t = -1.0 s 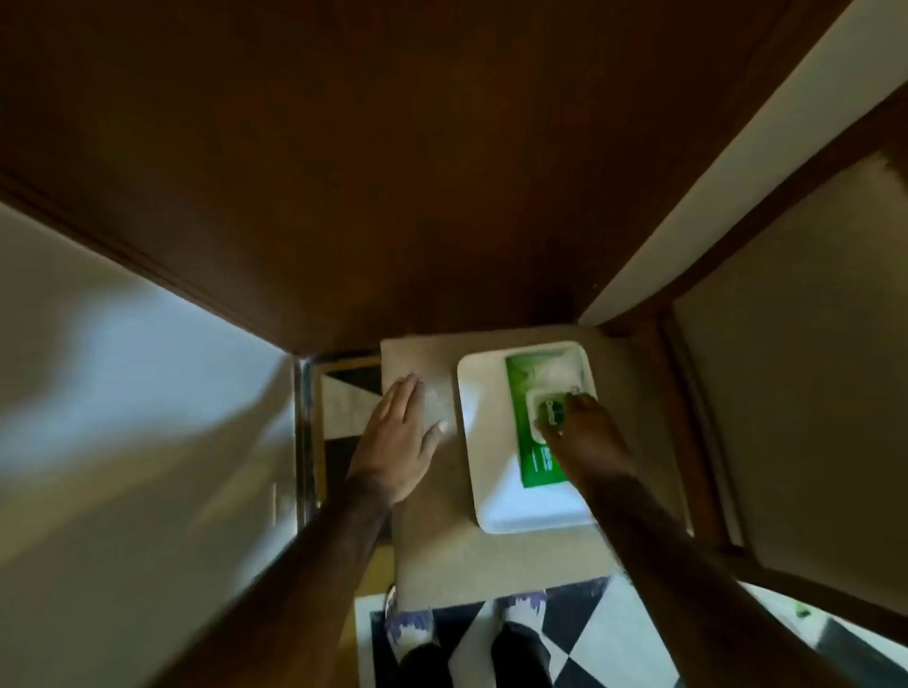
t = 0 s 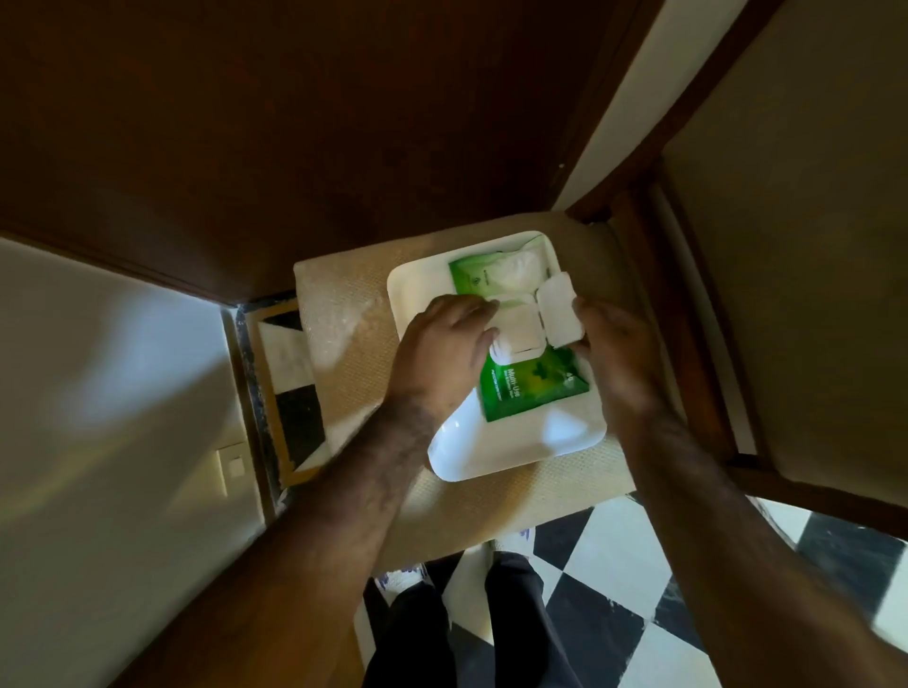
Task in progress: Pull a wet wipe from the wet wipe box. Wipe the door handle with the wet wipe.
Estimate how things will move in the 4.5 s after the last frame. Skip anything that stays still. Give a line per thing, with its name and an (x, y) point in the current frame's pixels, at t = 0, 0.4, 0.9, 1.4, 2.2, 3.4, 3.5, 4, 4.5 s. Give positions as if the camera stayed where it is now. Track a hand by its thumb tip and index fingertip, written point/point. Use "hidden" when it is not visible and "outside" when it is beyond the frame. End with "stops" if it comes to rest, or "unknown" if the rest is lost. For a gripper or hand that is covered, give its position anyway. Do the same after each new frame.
green wet wipe pack with flip lid: (518, 329) (528, 331) (514, 332) (465, 427) (465, 427) hidden hidden hidden hidden
white wet wipe: hidden (518, 317) (445, 308) (375, 250) hidden hidden hidden hidden hidden
left hand: (485, 332)/(483, 308) (512, 323)/(505, 310) (443, 315)/(421, 305) (354, 266)/(355, 243) unknown
right hand: (573, 307)/(556, 315) (578, 302)/(556, 317) (500, 355)/(514, 334) (403, 234)/(381, 246) unknown

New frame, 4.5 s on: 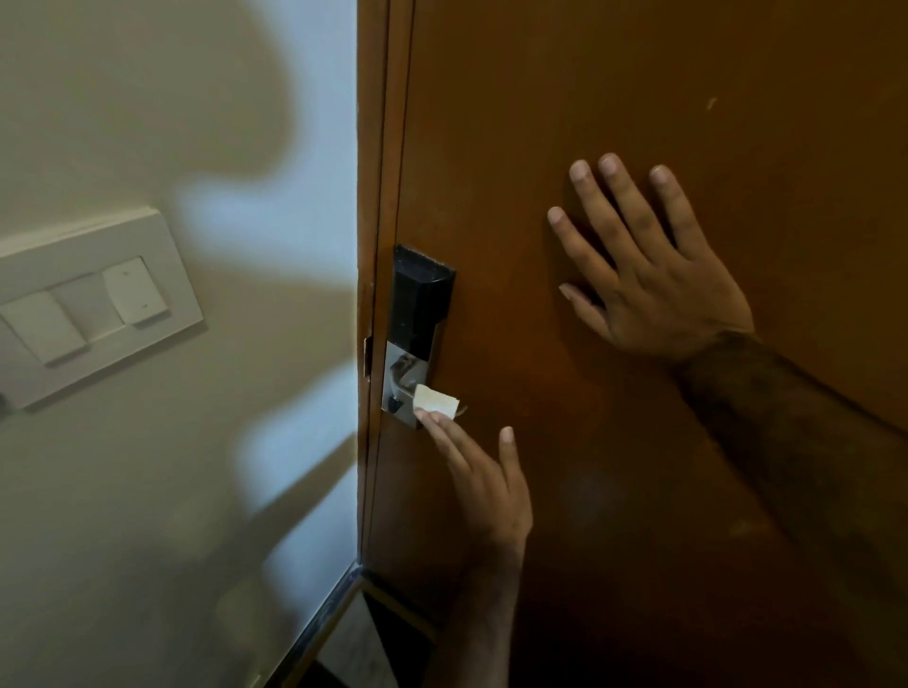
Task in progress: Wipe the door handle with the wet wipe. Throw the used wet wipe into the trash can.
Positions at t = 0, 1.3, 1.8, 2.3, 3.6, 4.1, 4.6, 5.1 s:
white wet wipe: (436, 403) (430, 398) (436, 402) (401, 386) (521, 378) (554, 552) outside outside
left hand: (502, 423)/(428, 405) (502, 414)/(424, 400) (507, 418)/(430, 406) (418, 390)/(392, 389) (503, 370)/(511, 349) (553, 517)/(549, 499) outside outside
right hand: (571, 276)/(567, 189) (568, 278)/(562, 191) (568, 275)/(566, 188) (570, 275)/(569, 188) (534, 397)/(541, 378) (587, 550)/(579, 542) outside outside

